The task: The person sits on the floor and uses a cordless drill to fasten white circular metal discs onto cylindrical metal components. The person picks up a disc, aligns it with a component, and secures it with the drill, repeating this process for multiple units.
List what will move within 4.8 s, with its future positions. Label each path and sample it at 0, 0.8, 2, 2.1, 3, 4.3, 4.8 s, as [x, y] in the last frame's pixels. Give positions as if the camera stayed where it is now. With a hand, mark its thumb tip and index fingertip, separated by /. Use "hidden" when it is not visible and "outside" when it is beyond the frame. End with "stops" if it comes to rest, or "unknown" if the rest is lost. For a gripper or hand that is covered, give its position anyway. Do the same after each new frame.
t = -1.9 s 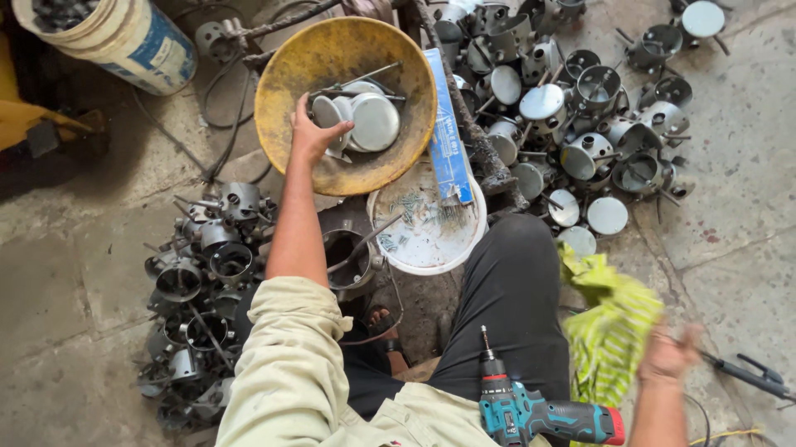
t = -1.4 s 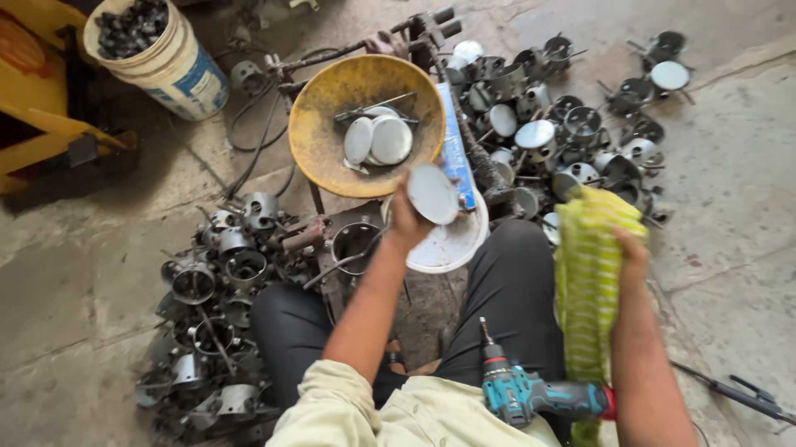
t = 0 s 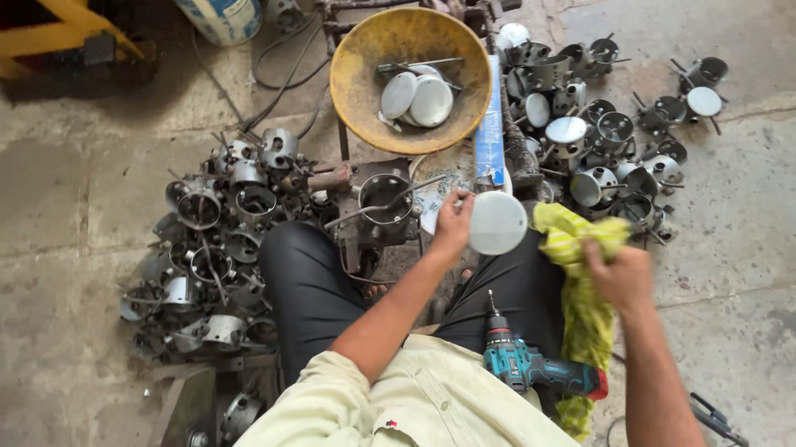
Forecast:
white metal disc: [496, 223] [389, 193] [393, 185] [386, 178] [386, 184] [390, 187] [398, 199]
yellow-green striped cloth: [582, 286] [523, 243] [522, 231] stops
teal cordless drill: [525, 365] [525, 365] [525, 365] [525, 365] [525, 365] [581, 256] [468, 238]
left hand: [472, 198]/[475, 199] [405, 204]/[365, 153] [392, 217]/[376, 158] [387, 217]/[376, 157] [445, 258]/[437, 242] [408, 219]/[365, 164] [414, 231]/[375, 179]
right hand: [584, 241]/[586, 252] [497, 230]/[507, 226] [493, 280]/[496, 275] [493, 275]/[496, 270] [490, 273]/[493, 265] [530, 279]/[537, 257] [458, 260]/[472, 219]

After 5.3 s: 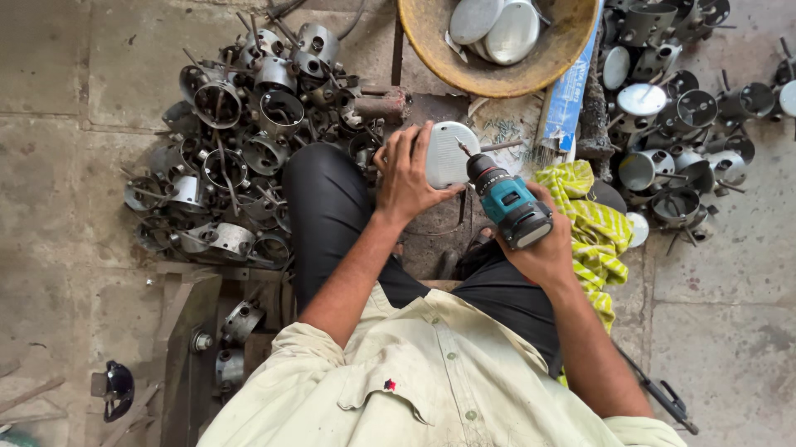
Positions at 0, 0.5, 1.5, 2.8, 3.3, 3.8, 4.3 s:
teal cordless drill: [510, 204] [503, 195] [487, 150] [484, 87] [478, 84] stops
left hand: [461, 194]/[428, 124] [463, 191]/[429, 123] [461, 183]/[427, 113] stops
right hand: [486, 230]/[520, 185] [483, 223]/[512, 174] [491, 191]/[498, 138] [500, 127]/[497, 86] [497, 119]/[498, 89] [508, 119]/[504, 91] [503, 117]/[496, 85]

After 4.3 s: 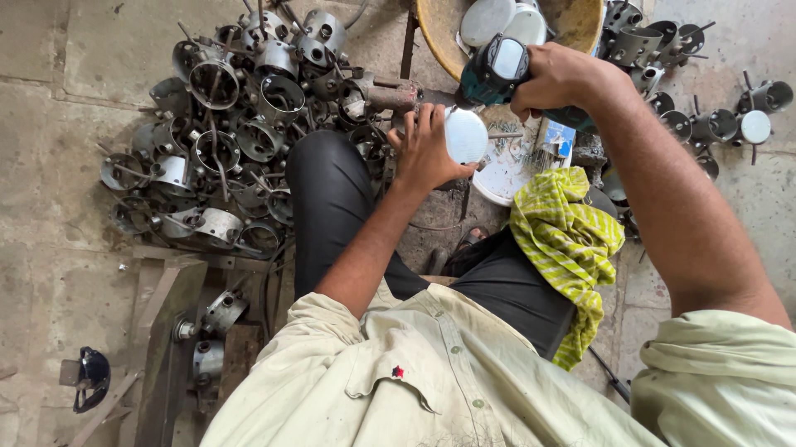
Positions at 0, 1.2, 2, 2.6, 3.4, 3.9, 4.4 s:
white metal disc: [461, 137] [463, 137] [464, 134] [461, 127] [456, 117] [454, 115] [457, 133]
teal cordless drill: [502, 75] [513, 84] [498, 83] [495, 86] [546, 121] [533, 143] [550, 163]
right hand: [523, 114]/[516, 82] [532, 122]/[522, 88] [526, 106]/[507, 79] [523, 103]/[500, 75] [552, 144]/[539, 97] [532, 157]/[526, 126] [546, 174]/[544, 147]

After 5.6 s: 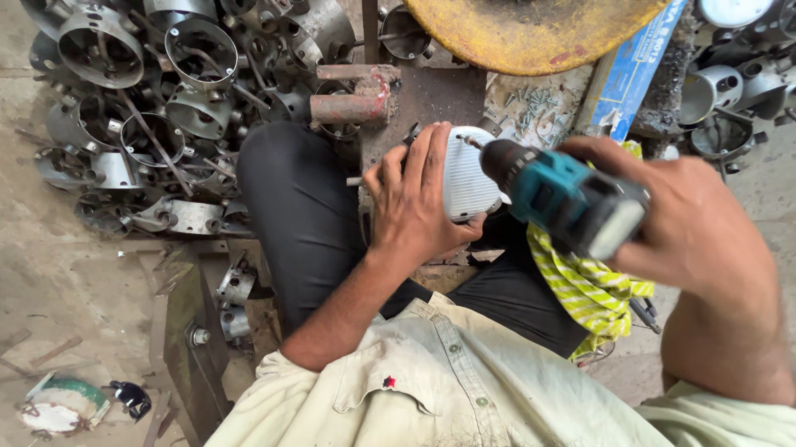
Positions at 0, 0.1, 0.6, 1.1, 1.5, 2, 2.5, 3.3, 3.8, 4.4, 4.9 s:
white metal disc: [464, 174] [464, 172] [472, 168] [466, 142] [470, 156] [468, 147] [468, 147] [468, 147] [468, 147] [461, 144] [464, 137]
teal cordless drill: [566, 196] [553, 184] [530, 150] [530, 116] [795, 277] [664, 304] [653, 324] [583, 344] [543, 362] [600, 323] [582, 287]
small screw: hidden hidden hidden hidden hidden hidden hidden [515, 293] [494, 287] [544, 235] [514, 195]
left hand: [474, 218]/[441, 126] [477, 218]/[441, 124] [483, 227]/[446, 136] [474, 208]/[445, 115] [498, 227]/[488, 186] [519, 132]/[516, 123] [559, 215]/[575, 199] [504, 285]/[512, 282] [485, 280]/[494, 277] [476, 225]/[431, 121] [476, 194]/[439, 134]
right hand: [575, 233]/[561, 152] [590, 217]/[557, 136] [580, 188]/[521, 110] [602, 166]/[587, 96] [696, 311]/[755, 257] [618, 318]/[647, 289] [604, 339]/[638, 312] [535, 373]/[541, 338] [525, 360]/[552, 339] [547, 341]/[561, 317] [538, 307]/[549, 286]

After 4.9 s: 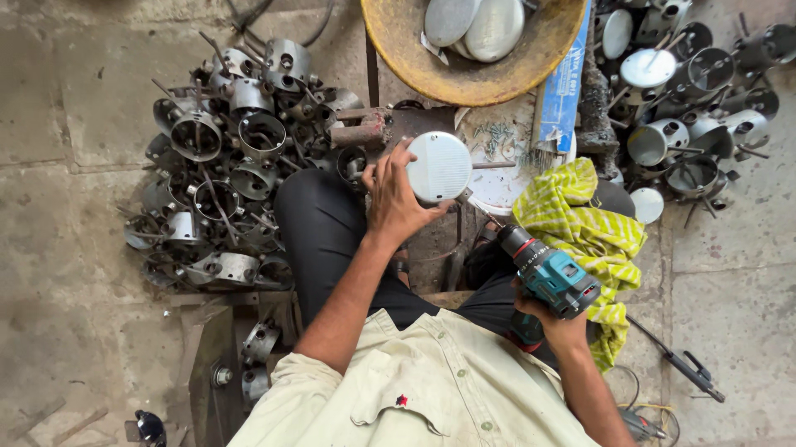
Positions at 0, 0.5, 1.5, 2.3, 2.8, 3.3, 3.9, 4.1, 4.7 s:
white metal disc: [438, 168] [437, 175] [441, 177] [442, 163] [435, 158] [439, 153] stops
teal cordless drill: [551, 278] [547, 246] [509, 201] [476, 162] [470, 159] [472, 162] [468, 178] [469, 177] [470, 168]
small screw: [481, 207] [470, 184] [438, 199] hidden hidden hidden hidden hidden hidden
left hand: [450, 205]/[413, 153] [452, 205]/[422, 169] [453, 205]/[425, 174] [456, 196]/[429, 164] [448, 195]/[421, 162] [449, 194]/[426, 159] stops
right hand: [519, 303]/[524, 281] [519, 270]/[526, 235] [539, 216]/[505, 174] [511, 180]/[493, 162] [507, 176]/[503, 154] [510, 182]/[489, 154] [504, 195]/[445, 163] [504, 196]/[447, 160] [505, 191]/[446, 151]

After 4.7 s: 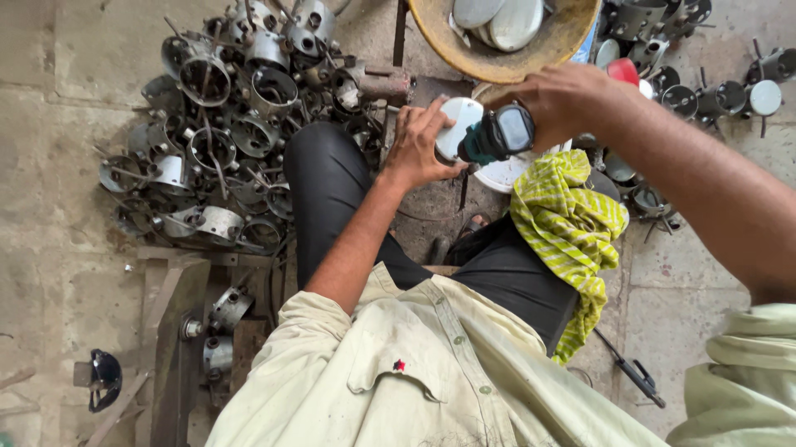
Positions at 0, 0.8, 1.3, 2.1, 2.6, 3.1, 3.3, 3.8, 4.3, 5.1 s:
teal cordless drill: [502, 133] [494, 129] [541, 94] [514, 121] [515, 125] [513, 116] [512, 117] [511, 119] [513, 116] [521, 118]
left hand: [462, 169]/[449, 124] [461, 167]/[449, 119] [469, 162]/[445, 119] [479, 164]/[442, 92] [472, 163]/[444, 87] [465, 165]/[438, 94] [460, 162]/[439, 91] [466, 163]/[441, 81] [469, 159]/[445, 87] [477, 159]/[447, 84]
right hand: [533, 158]/[481, 115] [529, 146]/[505, 117] [559, 134]/[558, 100] [494, 153]/[497, 135] [496, 152]/[493, 142] [480, 138]/[494, 132] [481, 136]/[494, 125] [482, 134]/[492, 127] [481, 132]/[491, 127] [500, 150]/[504, 117]

